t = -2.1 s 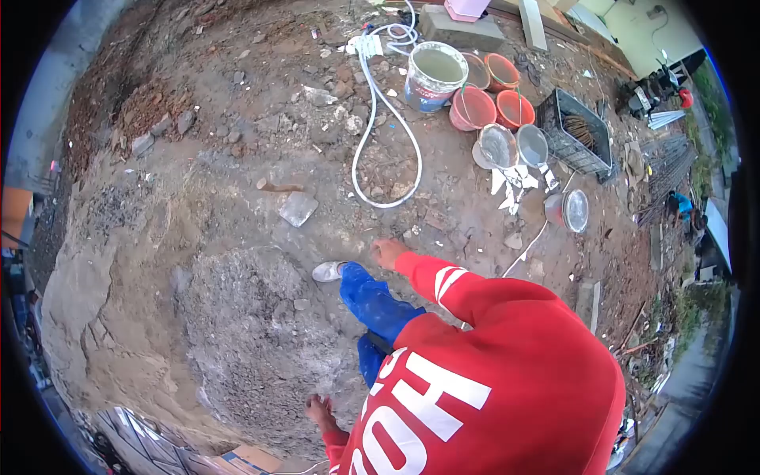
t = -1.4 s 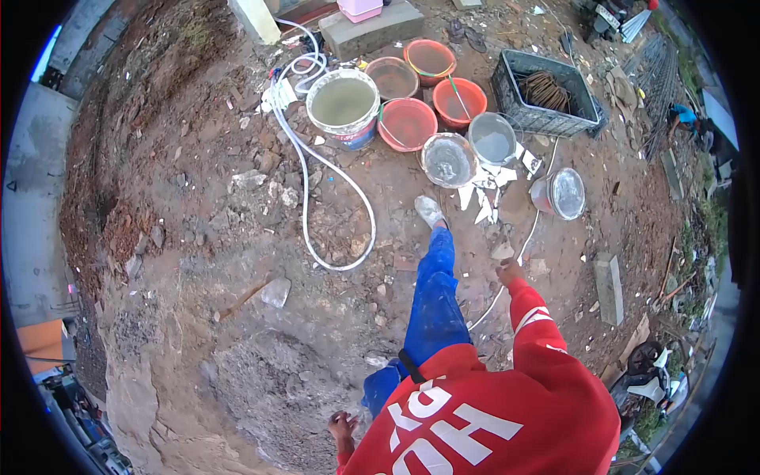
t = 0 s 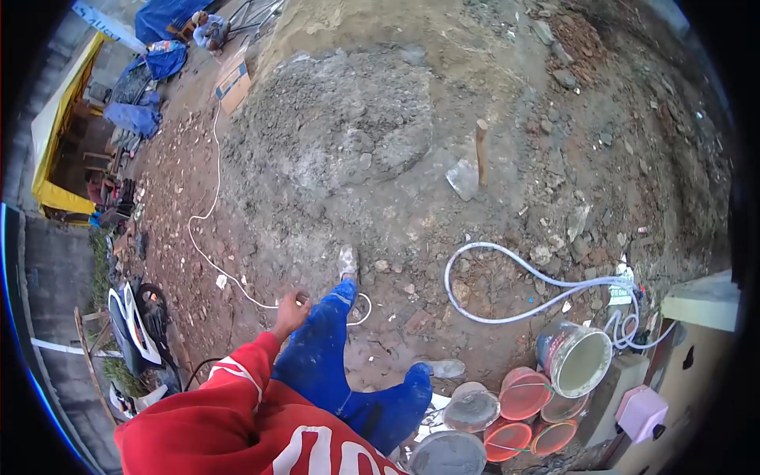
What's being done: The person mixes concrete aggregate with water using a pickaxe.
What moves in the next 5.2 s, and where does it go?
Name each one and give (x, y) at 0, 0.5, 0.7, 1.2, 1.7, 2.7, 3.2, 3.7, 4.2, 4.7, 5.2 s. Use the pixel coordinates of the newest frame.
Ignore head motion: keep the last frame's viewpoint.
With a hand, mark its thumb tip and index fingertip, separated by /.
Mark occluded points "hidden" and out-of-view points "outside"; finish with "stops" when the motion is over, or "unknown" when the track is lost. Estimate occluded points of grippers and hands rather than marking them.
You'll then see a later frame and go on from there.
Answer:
grey plastic bucket with wire handle: (448, 456) (416, 249) (359, 166) (333, 119) (337, 109) (358, 125) (359, 188) (321, 125) (357, 191) (369, 165) (354, 154)
left hand: (309, 304)/(307, 300) (337, 227)/(342, 229) (316, 186)/(316, 192) (330, 131)/(335, 141) (337, 131)/(341, 138) (353, 151)/(356, 155) (357, 202)/(367, 208) (324, 145)/(329, 146) (362, 213)/(367, 218) (360, 174)/(365, 185) (351, 184)/(353, 187)
right hand: (517, 442)/(506, 446) (421, 278)/(420, 300) (345, 166)/(348, 181) (304, 90)/(315, 90) (317, 104)/(328, 101) (340, 127)/(351, 124) (331, 158)/(343, 158) (306, 124)/(314, 121) (332, 176)/(343, 175) (349, 133)/(362, 137) (331, 152)/(344, 155)

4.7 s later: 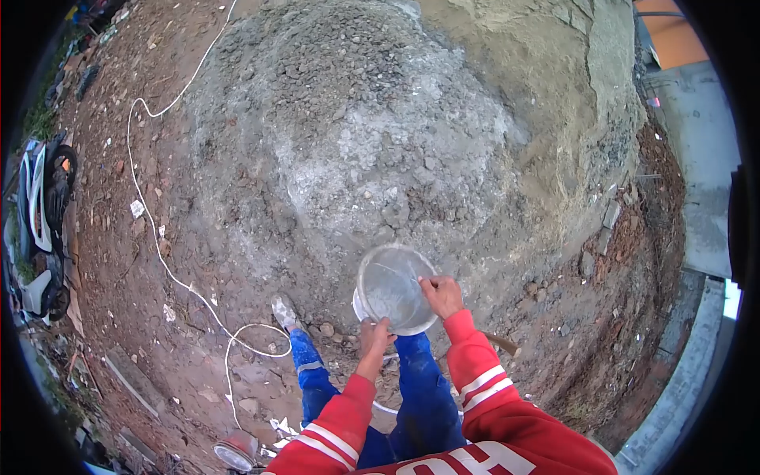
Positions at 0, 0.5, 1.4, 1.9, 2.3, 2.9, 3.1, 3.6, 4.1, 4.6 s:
grey plastic bucket with wire handle: (395, 290) (392, 267) (457, 271) (400, 318) (380, 331) (401, 294) (373, 270) (340, 195) (321, 331) (362, 215)
left hand: (385, 321)/(377, 319) (365, 314)/(361, 307) (425, 300)/(425, 300) (368, 349)/(369, 350) (364, 345)/(363, 347) (370, 327)/(374, 328) (362, 294)/(367, 296) (337, 237)/(339, 233) (319, 351)/(321, 351) (351, 264)/(351, 265)
right hand: (417, 282)/(422, 288) (381, 308)/(390, 313) (470, 282)/(468, 291) (404, 334)/(406, 338) (412, 330)/(412, 340) (392, 309)/(397, 312) (380, 248)/(387, 248) (341, 218)/(353, 219) (326, 312)/(334, 313) (377, 196)/(386, 201)

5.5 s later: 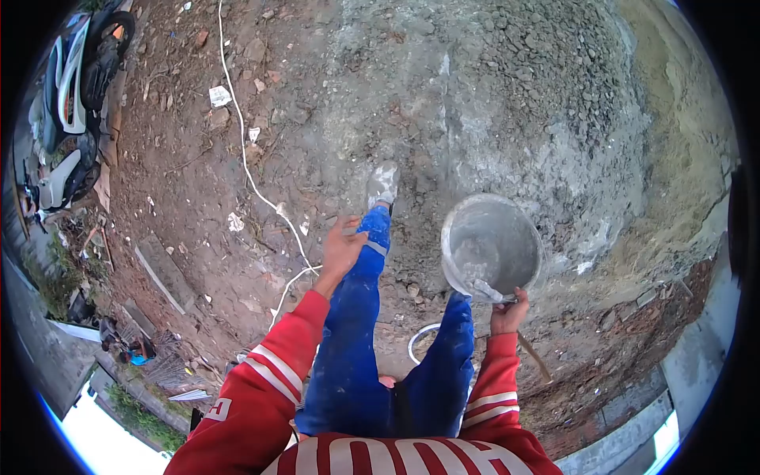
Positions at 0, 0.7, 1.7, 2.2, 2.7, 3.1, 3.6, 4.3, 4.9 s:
grey plastic bucket with wire handle: (490, 248) (594, 141) (611, 190) (556, 271) (605, 264) (468, 337) (260, 382) (298, 419) (308, 441)
left hand: (365, 238)/(355, 222) (311, 291)/(304, 279) (308, 316)/(305, 309) (301, 327)/(301, 322) (292, 294)/(291, 288) (255, 220)/(258, 208) (337, 240)/(344, 216) (342, 429)/(352, 405) (340, 464)/(355, 456)
right hand: (520, 289)/(517, 286) (619, 182)/(614, 186) (644, 213)/(643, 218) (595, 275)/(595, 282) (640, 273)/(642, 277) (442, 379)/(444, 376) (266, 398)/(256, 389) (265, 418)/(263, 406) (274, 437)/(276, 430)

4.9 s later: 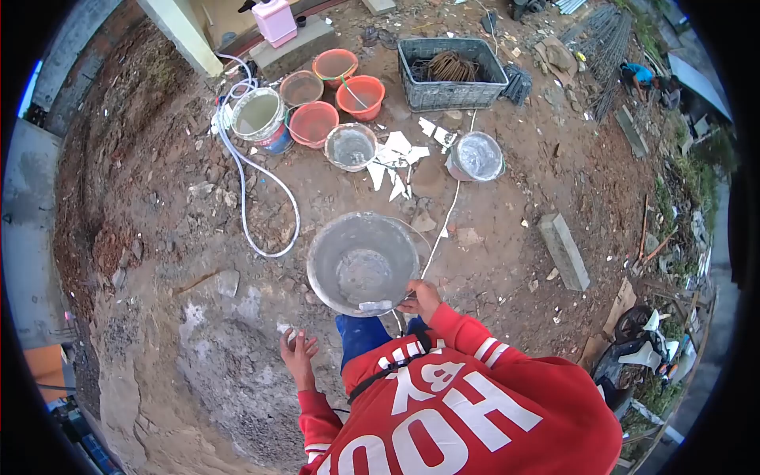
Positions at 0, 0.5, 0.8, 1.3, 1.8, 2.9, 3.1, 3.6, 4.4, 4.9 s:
grey plastic bucket with wire handle: (362, 264) (483, 176) (503, 156) (468, 136) (468, 136) (468, 136) (468, 136) (468, 136) hidden hidden
red bucket with green handle grip: (313, 123) (313, 123) (313, 123) (313, 123) (314, 117) (313, 118) (312, 117) (313, 133) (297, 297) (282, 400)
cement-crusted pale orange bucket: (350, 147) (350, 147) (350, 147) (350, 147) (350, 147) (351, 153) (365, 140) (365, 115) (305, 307) hidden
left hand: (304, 338)/(294, 332) (260, 302)/(258, 300) (262, 206)/(259, 206) (305, 135)/(292, 144) (312, 111)/(313, 114) (318, 108)/(318, 116) (316, 105)/(317, 113) (311, 117)/(314, 126) (300, 337)/(310, 348) (299, 412)/(308, 410)
right hand: (409, 285)/(407, 285) (484, 200)/(475, 199) (508, 174)/(498, 175) (380, 154)/(384, 154) (317, 168)/(321, 163) (371, 145)/(376, 145) (385, 130)/(389, 131) (383, 121)/(383, 119) (289, 312)/(292, 308) (261, 420)/(259, 412)

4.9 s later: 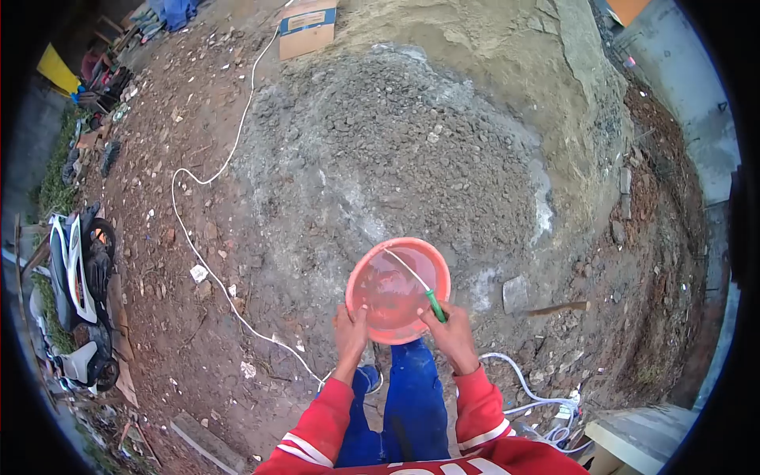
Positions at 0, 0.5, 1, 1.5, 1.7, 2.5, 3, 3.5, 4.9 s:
red bucket with green handle grip: (398, 290) (431, 170) (390, 204) (349, 147) (354, 116) (329, 144) (354, 85) (331, 161) (304, 177)
left hand: (365, 311)/(353, 310) (406, 201)/(406, 206) (358, 225)/(359, 234) (323, 154)/(320, 165) (327, 131)/(325, 140) (297, 148)/(303, 159) (330, 107)/(334, 114) (296, 167)/(302, 176) (277, 186)/(279, 195)
right hand: (423, 313)/(432, 322) (426, 172)/(437, 175) (379, 181)/(392, 190) (348, 118)/(359, 129) (338, 105)/(349, 111) (328, 102)/(340, 112) (336, 78)/(346, 82) (333, 124)/(342, 135) (302, 133)/(311, 146)

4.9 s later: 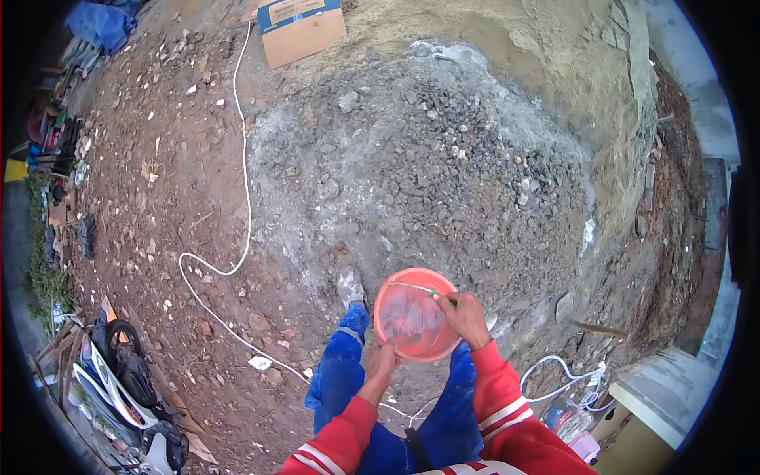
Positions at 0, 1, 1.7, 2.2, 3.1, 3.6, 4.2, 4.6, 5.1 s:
red bucket with green handle grip: (418, 313) (390, 297) (378, 197) (331, 286) (401, 297) (486, 281) (402, 329) (535, 307) (511, 322)
left hand: (392, 339)/(394, 344) (358, 316)/(362, 321) (351, 239)/(354, 241) (303, 306)/(307, 314) (351, 311)/(347, 314) (444, 298)/(440, 302) (358, 331)/(351, 327) (497, 312)/(492, 311) (472, 330)/(463, 327)
right hand: (436, 300)/(445, 307) (383, 284)/(393, 279) (362, 244)/(375, 241) (337, 275)/(347, 278) (411, 306)/(414, 302) (501, 285)/(499, 286) (437, 322)/(428, 323) (569, 309)/(561, 309) (536, 341)/(524, 338)

